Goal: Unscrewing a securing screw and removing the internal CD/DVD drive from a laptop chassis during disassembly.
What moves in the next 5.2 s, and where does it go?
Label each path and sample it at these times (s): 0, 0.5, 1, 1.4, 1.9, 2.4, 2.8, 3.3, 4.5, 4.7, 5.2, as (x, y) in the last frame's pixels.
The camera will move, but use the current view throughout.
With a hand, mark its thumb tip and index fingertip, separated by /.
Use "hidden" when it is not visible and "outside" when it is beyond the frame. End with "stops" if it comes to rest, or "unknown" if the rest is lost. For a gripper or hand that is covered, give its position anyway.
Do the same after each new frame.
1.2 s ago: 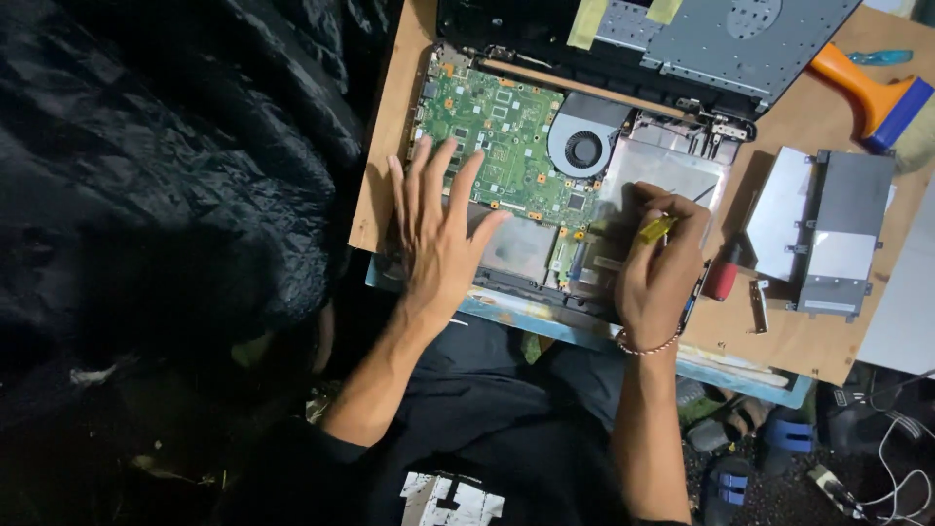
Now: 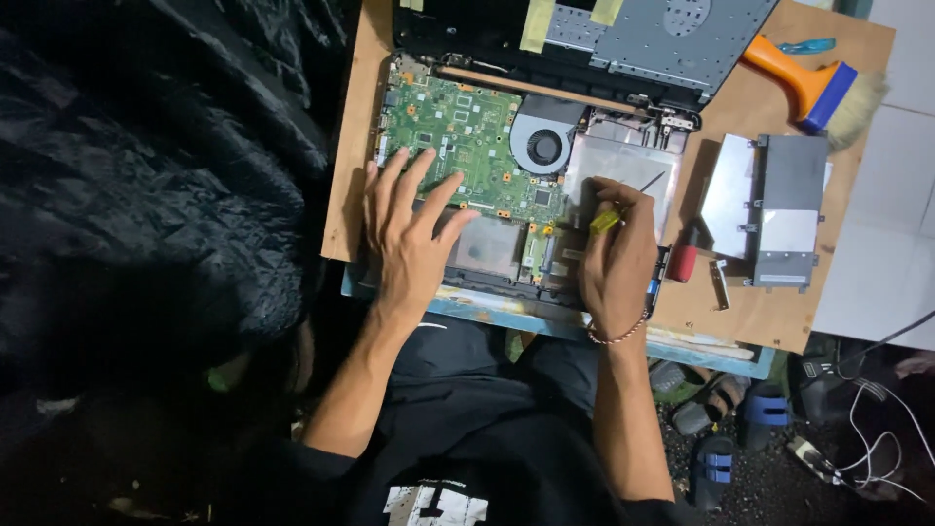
yellow-handled screwdriver: (621, 209) (619, 208) (598, 217) (585, 220) (584, 220) (590, 221) (593, 222) (592, 222) (616, 233) (625, 206) (624, 151)
left hand: (480, 207)/(460, 179) (481, 208)/(456, 175) (483, 212)/(434, 157) (449, 195)/(402, 148) (483, 213)/(477, 175) (484, 212)/(477, 175) (484, 210)/(461, 159) (480, 210)/(447, 152) (541, 126)/(552, 115) (541, 158)/(554, 126) (539, 173)/(555, 116)
right hand: (614, 209)/(605, 190) (613, 209)/(605, 189) (565, 211)/(578, 199) (546, 210)/(564, 211) (556, 210)/(566, 208) (555, 211)/(569, 209) (562, 213)/(575, 213) (564, 212)/(575, 215) (618, 228)/(607, 214) (623, 195)/(625, 195) (626, 138)/(636, 140)

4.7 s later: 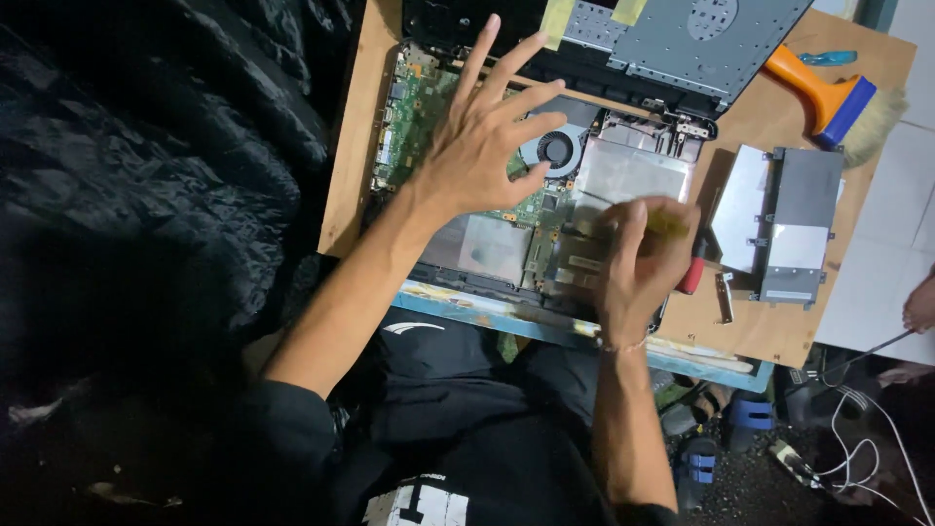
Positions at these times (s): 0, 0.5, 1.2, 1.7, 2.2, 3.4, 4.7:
yellow-handled screwdriver: (640, 215) (641, 157) (633, 157) (628, 160) stops
left hand: (553, 159)/(568, 127) (550, 175)/(570, 117) (554, 166)/(568, 134) (552, 165)/(569, 137) (554, 166)/(567, 149) (566, 166)/(553, 176) (562, 158)/(555, 161)
right hand: (639, 204)/(641, 204) (644, 143)/(654, 146) (628, 145)/(621, 151) stops

